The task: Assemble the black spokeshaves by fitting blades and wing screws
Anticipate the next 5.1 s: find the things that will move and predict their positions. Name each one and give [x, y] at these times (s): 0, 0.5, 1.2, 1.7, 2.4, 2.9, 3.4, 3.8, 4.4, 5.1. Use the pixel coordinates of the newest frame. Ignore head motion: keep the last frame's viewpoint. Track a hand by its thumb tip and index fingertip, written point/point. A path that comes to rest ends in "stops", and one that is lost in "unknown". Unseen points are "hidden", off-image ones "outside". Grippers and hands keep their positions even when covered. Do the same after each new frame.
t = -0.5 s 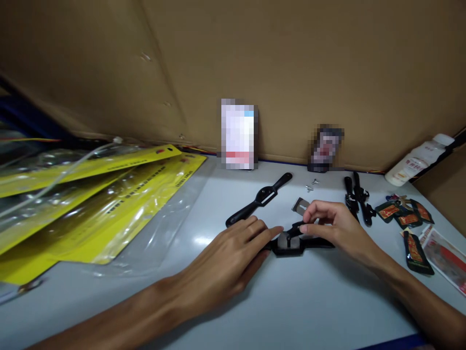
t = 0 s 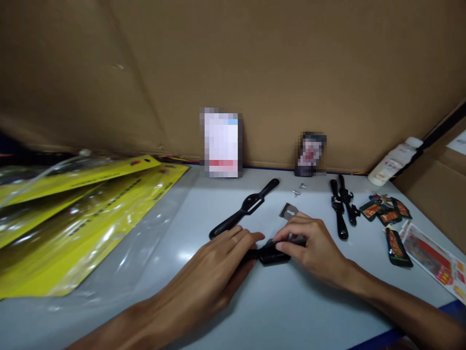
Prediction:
silver wing screw: [303, 186] [304, 187] [312, 203] [282, 236] [276, 239] [275, 246] [274, 242] [276, 244] [277, 246] [277, 249]
left hand: [249, 253]/[266, 244] [249, 254]/[266, 242] [251, 254]/[274, 244] [246, 257]/[276, 249] [252, 252]/[261, 266] [247, 257]/[262, 269] [246, 258]/[259, 273] [246, 256]/[261, 271] [246, 257]/[263, 271] [251, 261]/[278, 259]
right hand: [277, 244]/[270, 248] [315, 192]/[305, 189] [314, 205]/[305, 195] [285, 238]/[271, 240] [283, 238]/[269, 247] [277, 241]/[273, 247] [281, 238]/[285, 252] [284, 226]/[304, 243] [276, 240]/[281, 247] [279, 241]/[289, 257]

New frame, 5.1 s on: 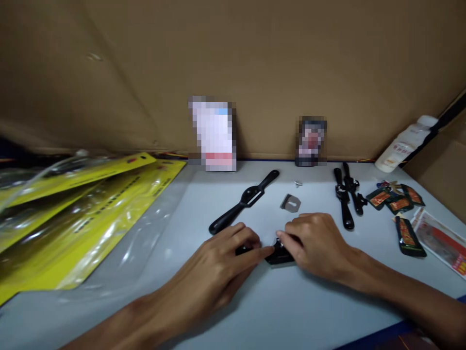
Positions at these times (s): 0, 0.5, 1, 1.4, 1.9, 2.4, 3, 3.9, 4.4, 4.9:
left hand: [250, 256]/[279, 253] [248, 255]/[281, 249] [255, 254]/[270, 253] [255, 255]/[267, 252] [255, 256]/[270, 251] [256, 259]/[281, 239] [258, 256]/[278, 245] [254, 255]/[270, 255] stops
right hand: [280, 234]/[290, 251] [277, 236]/[295, 258] [277, 234]/[293, 255] [282, 222]/[297, 248] [286, 220]/[303, 244] [303, 254]/[285, 244] [302, 251]/[288, 253] [303, 251]/[296, 251] [271, 250]/[279, 244] [277, 244]/[284, 255]

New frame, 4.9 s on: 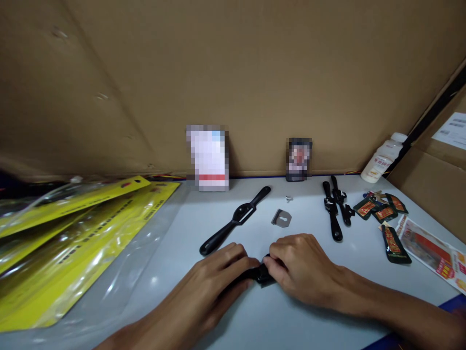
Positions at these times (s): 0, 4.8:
black spokeshave: [264, 273] [274, 278]
right hand: [269, 259]/[276, 271] outside

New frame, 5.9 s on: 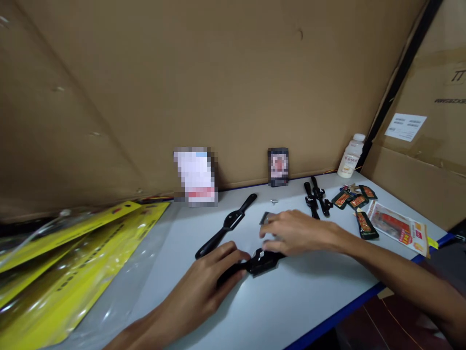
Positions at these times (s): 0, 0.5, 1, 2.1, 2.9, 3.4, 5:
black spokeshave: [261, 262] [267, 261] [299, 235] [304, 196] stops
black spokeshave: [234, 221] [234, 221] [234, 221] [231, 235] [235, 234] [233, 237] hidden
silver wing screw: [274, 201] [274, 201] [274, 201] hidden hidden hidden [272, 214]
slotted steel blade: [267, 218] [267, 218] [267, 218] [267, 218] [267, 231] [269, 231] [273, 221]
left hand: [243, 264]/[255, 262] [238, 275]/[250, 263] unknown
right hand: [266, 244]/[264, 240] [260, 274]/[263, 261] [300, 230]/[301, 228] [269, 224]/[266, 210] [269, 238]/[264, 229] [270, 237]/[267, 231] [279, 218]/[269, 212]

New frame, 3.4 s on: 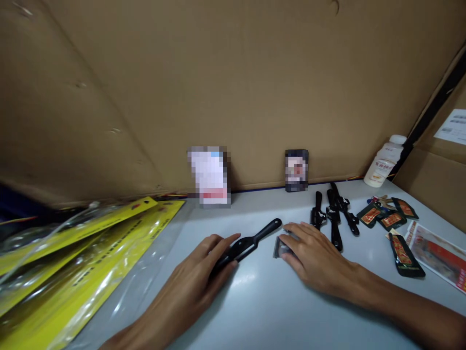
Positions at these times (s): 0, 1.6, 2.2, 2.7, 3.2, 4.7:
black spokeshave: [242, 249] hidden hidden [259, 291] stops
silver wing screw: hidden [286, 225] [291, 231] [291, 226] [298, 224] hidden
slotted steel blade: [282, 247] [287, 236] [290, 239] [289, 240] [289, 240] [289, 244]
right hand: [283, 253]/[279, 245] [294, 232]/[283, 223] [293, 233]/[287, 233] [294, 221]/[292, 230] [296, 226]/[292, 224] [290, 243]/[282, 233]

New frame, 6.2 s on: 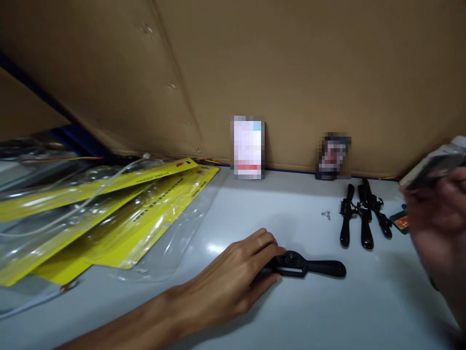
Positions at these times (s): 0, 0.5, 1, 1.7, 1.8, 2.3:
slotted steel blade: [347, 218] [385, 219] [437, 221] [293, 254] [293, 255] [295, 258]
left hand: [275, 270]/[289, 261] [273, 269]/[291, 260] [277, 269]/[293, 257] [279, 271]/[282, 266] [279, 271]/[281, 266] [289, 271]/[279, 269]

